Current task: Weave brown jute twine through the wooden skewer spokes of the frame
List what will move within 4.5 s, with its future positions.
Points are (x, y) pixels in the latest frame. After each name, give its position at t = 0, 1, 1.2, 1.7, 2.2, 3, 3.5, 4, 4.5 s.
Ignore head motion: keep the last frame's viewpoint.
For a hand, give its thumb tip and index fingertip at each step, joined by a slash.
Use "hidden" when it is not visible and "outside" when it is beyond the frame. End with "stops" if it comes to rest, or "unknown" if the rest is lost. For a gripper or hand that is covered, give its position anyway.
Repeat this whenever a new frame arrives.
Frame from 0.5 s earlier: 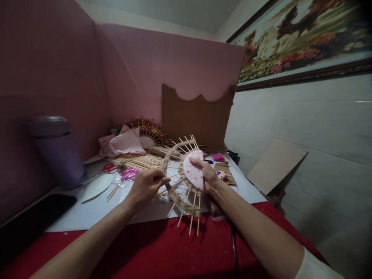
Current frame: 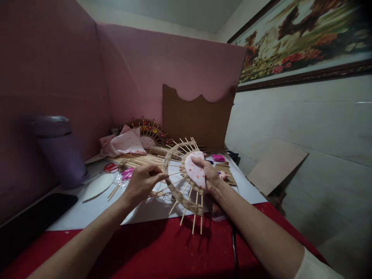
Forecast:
brown jute twine strand: (164, 176) (160, 170) (162, 171) (163, 172) (163, 172) (159, 167) (159, 170) (159, 173) (160, 175)
left hand: (167, 175)/(164, 178) (163, 171)/(163, 169) (165, 172)/(163, 173) (166, 171)/(160, 176) (167, 171)/(158, 177) (161, 167)/(152, 175) (162, 168)/(151, 176) (162, 171)/(150, 178) (163, 172)/(155, 180)

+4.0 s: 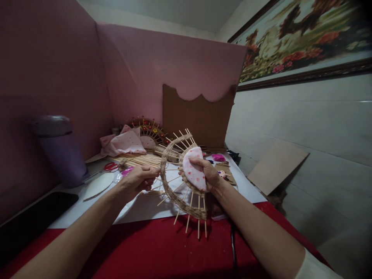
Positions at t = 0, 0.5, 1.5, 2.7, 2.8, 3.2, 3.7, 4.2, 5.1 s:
left hand: (162, 170)/(150, 177) (163, 171)/(155, 179) (162, 170)/(152, 177) (163, 177)/(153, 181) (161, 175)/(155, 178) (158, 170)/(156, 173) (158, 172)/(156, 172) (157, 177)/(154, 176) (164, 172)/(155, 179)

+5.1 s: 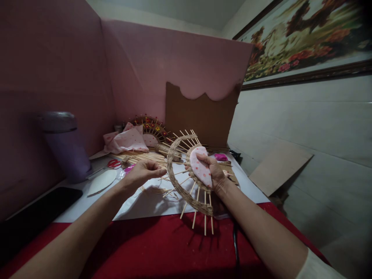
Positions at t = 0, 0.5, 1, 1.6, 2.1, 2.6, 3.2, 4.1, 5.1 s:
semicircular skewer frame with pink fabric center: (191, 177) (191, 177) (190, 178) (189, 179) (188, 181) (190, 183) (191, 182) (193, 183) (192, 187)
brown jute twine strand: (164, 171) (163, 173) (159, 164) (161, 164) (161, 165) (161, 169) (157, 161) (161, 169) (151, 159)
left hand: (167, 170)/(158, 176) (166, 173)/(159, 177) (160, 164)/(154, 170) (164, 164)/(163, 167) (163, 167)/(161, 171) (164, 169)/(160, 170) (159, 161)/(157, 162) (164, 170)/(166, 169) (152, 158)/(149, 159)
right hand: (197, 157)/(192, 158) (196, 157)/(193, 158) (195, 159)/(191, 159) (193, 161)/(190, 162) (191, 164)/(188, 163) (191, 165)/(187, 165) (193, 162)/(188, 164) (195, 162)/(190, 165) (192, 168)/(187, 170)

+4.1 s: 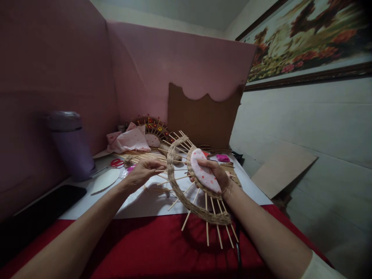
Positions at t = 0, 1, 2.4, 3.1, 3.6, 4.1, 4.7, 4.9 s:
semicircular skewer frame with pink fabric center: (195, 183) (195, 187) (192, 188) (196, 194) (195, 195) (196, 196) (196, 201) (195, 204)
brown jute twine strand: (163, 168) (154, 158) (160, 165) (158, 163) (156, 163) (159, 164) (160, 166) (155, 160)
left hand: (167, 169)/(169, 169) (155, 157)/(152, 158) (163, 165)/(163, 166) (161, 162)/(158, 166) (157, 164)/(158, 161) (161, 164)/(158, 168) (162, 166)/(156, 167) (157, 161)/(151, 162)
right hand: (198, 163)/(193, 165) (195, 168)/(190, 170) (195, 168)/(189, 171) (195, 173)/(191, 176) (194, 175)/(190, 178) (192, 177)/(188, 181) (193, 181)/(189, 185) (194, 183)/(190, 185)

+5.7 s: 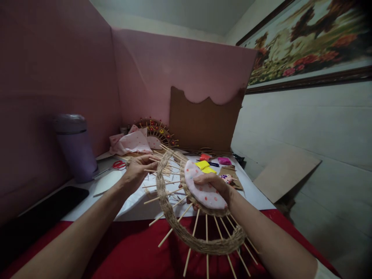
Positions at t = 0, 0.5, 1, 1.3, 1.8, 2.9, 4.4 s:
semicircular skewer frame with pink fabric center: (195, 204) (194, 203) (192, 198) (192, 198) (190, 197) (190, 219) (197, 226)
brown jute twine strand: (157, 165) (157, 165) (158, 162) (158, 162) (155, 160) (170, 173) (174, 182)
left hand: (161, 164)/(161, 162) (163, 166)/(164, 164) (162, 164)/(165, 157) (163, 163)/(166, 157) (155, 160)/(166, 156) (172, 173)/(178, 175) (180, 185)/(177, 184)
right hand: (196, 183)/(189, 185) (194, 181)/(189, 184) (192, 176)/(187, 179) (192, 174)/(186, 178) (191, 173)/(185, 175) (189, 173)/(182, 173) (189, 185)/(180, 175)

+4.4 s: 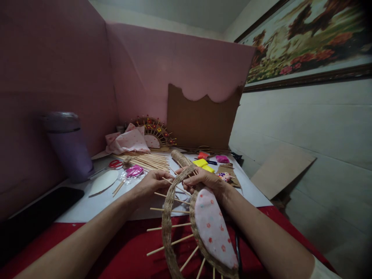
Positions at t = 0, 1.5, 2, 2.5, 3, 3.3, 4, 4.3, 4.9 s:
semicircular skewer frame with pink fabric center: (195, 225) (195, 226) (194, 220) (192, 211) (191, 210) (192, 209) (192, 209) (187, 210) (186, 210)
brown jute twine strand: (171, 181) (174, 169) (184, 167) (185, 164) (182, 162) (183, 159) (181, 167) (180, 168) (179, 168)
left hand: (177, 184)/(175, 183) (176, 169)/(173, 172) (185, 167)/(183, 170) (185, 164)/(184, 167) (184, 161)/(180, 161) (186, 158)/(179, 161) (187, 170)/(183, 171) (188, 169)/(181, 172) (183, 172)/(180, 172)
right hand: (186, 184)/(178, 174) (183, 192)/(174, 184) (186, 193)/(181, 189) (186, 189)/(181, 182) (183, 188)/(180, 182) (184, 187)/(179, 179) (181, 189)/(179, 187) (176, 187)/(179, 184) (174, 184)/(181, 171)

